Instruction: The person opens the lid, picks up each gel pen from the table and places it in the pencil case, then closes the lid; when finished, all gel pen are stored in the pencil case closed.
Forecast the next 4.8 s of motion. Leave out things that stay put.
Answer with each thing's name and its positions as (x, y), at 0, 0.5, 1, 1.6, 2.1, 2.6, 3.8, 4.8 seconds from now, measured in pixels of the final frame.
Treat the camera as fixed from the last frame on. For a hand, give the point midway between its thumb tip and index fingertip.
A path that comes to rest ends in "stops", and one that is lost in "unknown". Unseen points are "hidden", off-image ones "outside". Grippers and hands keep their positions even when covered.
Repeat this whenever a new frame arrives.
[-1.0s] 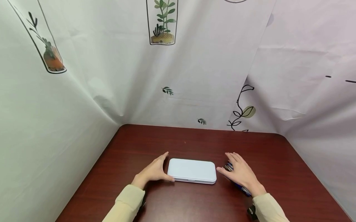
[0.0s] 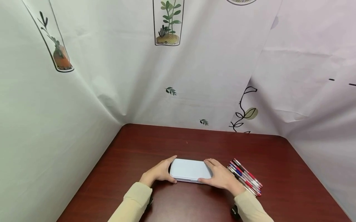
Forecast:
right hand: (200, 172) (196, 173) (194, 173) (193, 174) (193, 172) (193, 172) (205, 158) (217, 150)

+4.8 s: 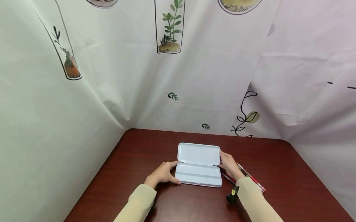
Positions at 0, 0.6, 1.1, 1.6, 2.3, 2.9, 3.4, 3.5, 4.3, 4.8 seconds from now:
red gel pen: (251, 176) (251, 176) (251, 176) (251, 176) (250, 177) (246, 169) (236, 165) (234, 165) (217, 167) (208, 168)
right hand: (219, 153) (234, 155) (248, 171) (254, 182) (253, 183) (248, 173) (238, 170) (236, 170) (220, 172) (210, 173)

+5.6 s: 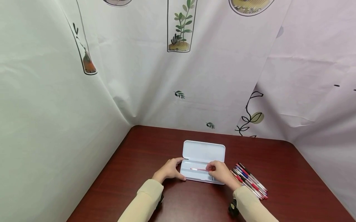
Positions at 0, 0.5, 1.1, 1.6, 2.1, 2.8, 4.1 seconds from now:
black gel pen: (252, 177) (252, 177) (252, 177) hidden hidden (252, 175) (250, 170)
right hand: (206, 174) (209, 169) (217, 167) (228, 168) (238, 170) (250, 174) (246, 170)

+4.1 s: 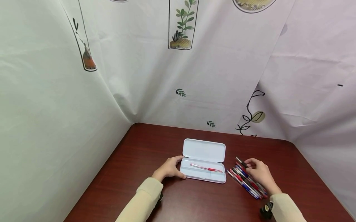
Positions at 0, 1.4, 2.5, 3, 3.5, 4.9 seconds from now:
black gel pen: (250, 169) (222, 166) (208, 168) stops
right hand: (246, 169) (219, 168) (204, 170) (205, 167) (208, 167) (223, 169)

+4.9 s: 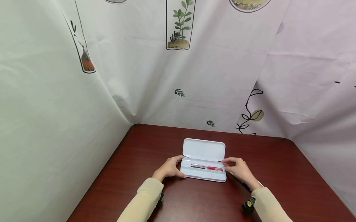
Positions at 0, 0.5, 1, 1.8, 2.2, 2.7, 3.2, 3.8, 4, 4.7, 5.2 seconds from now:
red gel pen: (250, 175) (250, 175) (250, 175) (250, 175) (250, 175) (250, 175) (251, 173) (249, 171) (246, 170) (235, 169) (227, 167)
right hand: (222, 168) (230, 169) (238, 170) (249, 174) (250, 176) (249, 176) (250, 175) (247, 172) (244, 172) (232, 171) (226, 169)

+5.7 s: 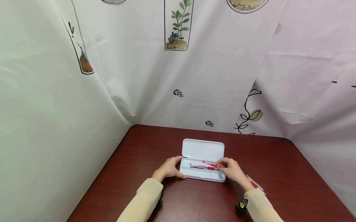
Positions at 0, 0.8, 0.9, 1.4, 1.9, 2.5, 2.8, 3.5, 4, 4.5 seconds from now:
red gel pen: (218, 166) (207, 166) stops
right hand: (217, 168) (205, 169) (204, 168) (204, 166) (207, 164) (214, 167) (219, 168) (229, 168) (235, 169) (241, 170)

